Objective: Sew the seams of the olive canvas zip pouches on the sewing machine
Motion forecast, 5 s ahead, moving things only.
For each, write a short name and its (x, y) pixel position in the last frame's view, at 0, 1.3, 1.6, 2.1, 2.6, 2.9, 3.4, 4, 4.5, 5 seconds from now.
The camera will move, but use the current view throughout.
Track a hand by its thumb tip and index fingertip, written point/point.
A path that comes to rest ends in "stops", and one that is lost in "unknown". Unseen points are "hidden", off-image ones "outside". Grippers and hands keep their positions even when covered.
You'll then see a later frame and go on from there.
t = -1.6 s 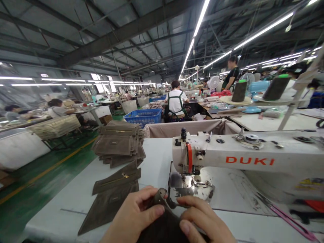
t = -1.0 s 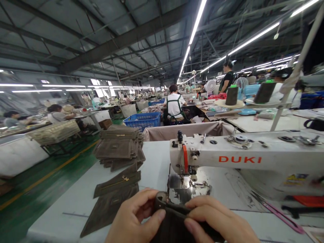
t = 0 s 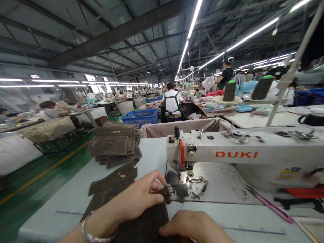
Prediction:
olive canvas zip pouch: (146, 221) (156, 185) (156, 186) (156, 184) (157, 185) (156, 185) (157, 180) (160, 177) stops
pink thread snips: (270, 205) (270, 205) (270, 205) (270, 205) (270, 205) (270, 205) (270, 205) (270, 205) (270, 205) (254, 197)
left hand: (162, 202)/(166, 190) (173, 188)/(182, 182) (174, 188)/(182, 182) (174, 190)/(182, 181) (171, 198)/(184, 190) (174, 201)/(187, 192) (174, 192)/(184, 186) (178, 189)/(182, 191) (174, 190)/(179, 198) (176, 187)/(181, 191)
right hand: outside/(159, 239) (181, 201)/(178, 196) (181, 199)/(179, 197) (183, 200)/(177, 194) (196, 184)/(195, 183) (184, 205)/(183, 210) (185, 204)/(180, 203) (192, 198)/(185, 201) (217, 187)/(209, 188) (255, 202)/(251, 201)

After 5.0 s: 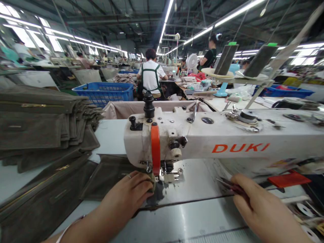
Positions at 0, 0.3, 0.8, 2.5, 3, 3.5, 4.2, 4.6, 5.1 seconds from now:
olive canvas zip pouch: (117, 180) (117, 178) (117, 177) (121, 179) (122, 180) (122, 176) (125, 162) (123, 162) (116, 174)
pink thread snips: (235, 188) hidden hidden (213, 178) stops
left hand: (146, 190)/(154, 192) (144, 185)/(152, 186) (147, 186)/(155, 186) (149, 200)/(161, 200) unknown
right hand: (236, 193)/(231, 192) (169, 190)/(165, 193) (164, 187)/(157, 188) (161, 207)/(157, 206) (166, 204)/(156, 206) (169, 201)/(153, 196) (165, 194)/(153, 184) stops

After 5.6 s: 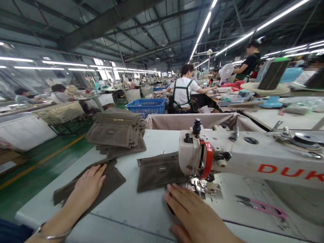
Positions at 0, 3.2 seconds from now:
olive canvas zip pouch: (162, 173) (172, 232)
olive canvas zip pouch: (91, 187) (106, 203)
right hand: (175, 224)/(165, 196) outside

